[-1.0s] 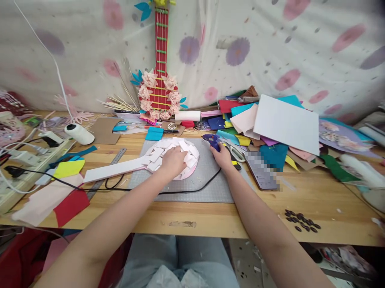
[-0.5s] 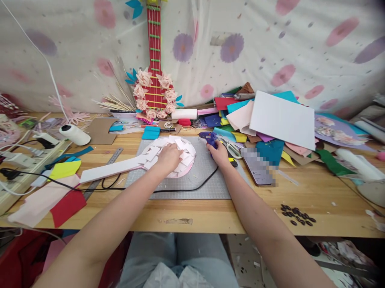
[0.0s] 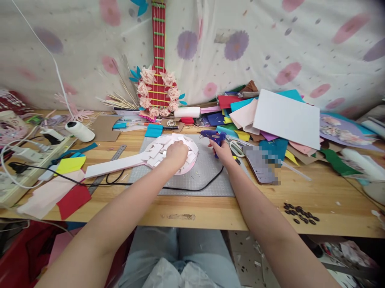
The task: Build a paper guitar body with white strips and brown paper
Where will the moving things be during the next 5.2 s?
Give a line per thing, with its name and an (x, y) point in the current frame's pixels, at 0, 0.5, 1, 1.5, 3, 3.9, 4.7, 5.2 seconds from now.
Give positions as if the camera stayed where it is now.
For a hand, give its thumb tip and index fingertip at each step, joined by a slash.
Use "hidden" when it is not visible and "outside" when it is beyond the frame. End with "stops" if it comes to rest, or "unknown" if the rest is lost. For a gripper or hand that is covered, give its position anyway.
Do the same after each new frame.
blue hot glue gun: (211, 138) (209, 139) (202, 141) (206, 135) (203, 141) (201, 143) (207, 140) (214, 138)
small folded white paper strip: hidden (171, 128) (234, 134) (226, 133) (178, 147) (175, 143) (178, 143) hidden
left hand: (184, 157)/(183, 154) (174, 133)/(175, 133) (237, 131)/(235, 137) (224, 130)/(227, 134) (178, 145)/(180, 144) (176, 141)/(179, 140) (180, 144)/(180, 144) (185, 157)/(183, 153)

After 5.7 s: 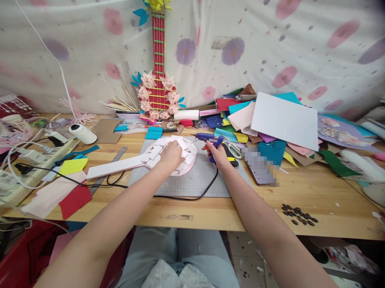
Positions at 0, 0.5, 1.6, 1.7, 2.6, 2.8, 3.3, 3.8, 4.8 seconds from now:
blue hot glue gun: (210, 140) (211, 140) (196, 144) (196, 144) (194, 145) (193, 145) (192, 146) (212, 142) (210, 143)
right hand: (207, 141)/(205, 147) (206, 141)/(205, 148) (189, 152)/(190, 150) (190, 151)/(190, 150) (190, 152)/(190, 148) (189, 152)/(190, 147) (188, 153)/(190, 148) (207, 145)/(211, 143) (207, 150)/(212, 145)

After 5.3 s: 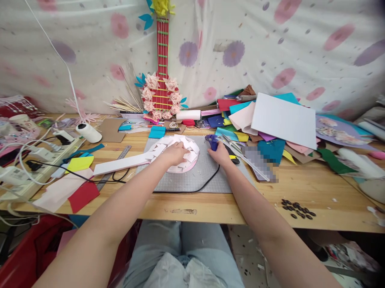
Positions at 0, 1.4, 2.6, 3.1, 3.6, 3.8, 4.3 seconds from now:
right hand: (209, 149)/(214, 144) (274, 175)/(265, 163) (270, 167)/(262, 156) (263, 173)/(262, 167) (249, 173)/(248, 170) (224, 179)/(219, 177) (196, 158)/(193, 146)

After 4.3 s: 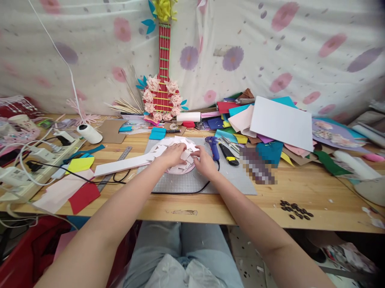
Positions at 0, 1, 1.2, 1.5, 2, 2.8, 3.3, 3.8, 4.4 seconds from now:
blue hot glue gun: (213, 145) (213, 145) (213, 145) (213, 145) (213, 145) (213, 145) (212, 142) (212, 143) (205, 135)
left hand: (185, 163)/(186, 152) (178, 147)/(180, 135) (171, 147)/(171, 135) (175, 153)/(171, 142) (175, 153)/(172, 143) (175, 153)/(171, 143) (183, 154)/(185, 146) (193, 156)/(192, 142) (210, 146)/(217, 134)
right hand: (197, 160)/(193, 147) (196, 157)/(190, 150) (185, 154)/(181, 146) (179, 154)/(176, 147) (180, 155)/(177, 146) (178, 157)/(176, 145) (206, 151)/(203, 151) (209, 149)/(213, 147) (203, 144)/(202, 142)

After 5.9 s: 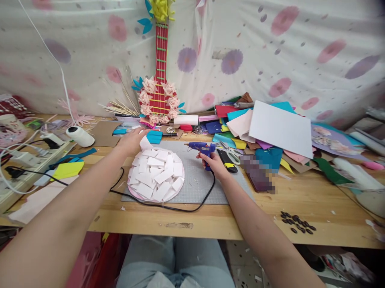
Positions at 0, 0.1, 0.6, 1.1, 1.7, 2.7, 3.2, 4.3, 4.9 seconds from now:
blue hot glue gun: (203, 150) (203, 150) (198, 153) (188, 154) (187, 154) (192, 143) (201, 145) stops
left hand: (143, 141)/(151, 132) (149, 141)/(155, 133) (167, 153)/(170, 150) (163, 154)/(166, 149) (165, 155)/(167, 150) stops
right hand: (200, 154)/(199, 156) (199, 154)/(199, 156) (195, 157)/(194, 161) (184, 160)/(191, 166) (183, 159)/(190, 163) (188, 149)/(191, 148) (198, 150)/(203, 148) (168, 156)/(166, 154) (167, 158)/(164, 156)

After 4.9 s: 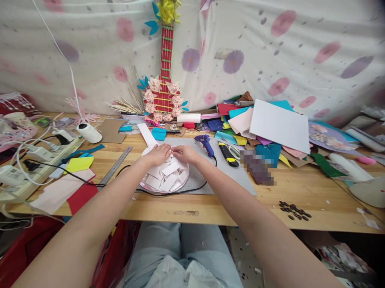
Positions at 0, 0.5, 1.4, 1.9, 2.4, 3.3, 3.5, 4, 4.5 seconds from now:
left hand: (171, 151)/(171, 147) (170, 151)/(170, 146) (158, 147)/(157, 143) (161, 152)/(159, 146) (160, 150)/(158, 143) (164, 152)/(163, 147) (164, 153)/(162, 146) (167, 155)/(166, 149) (166, 154)/(166, 149)

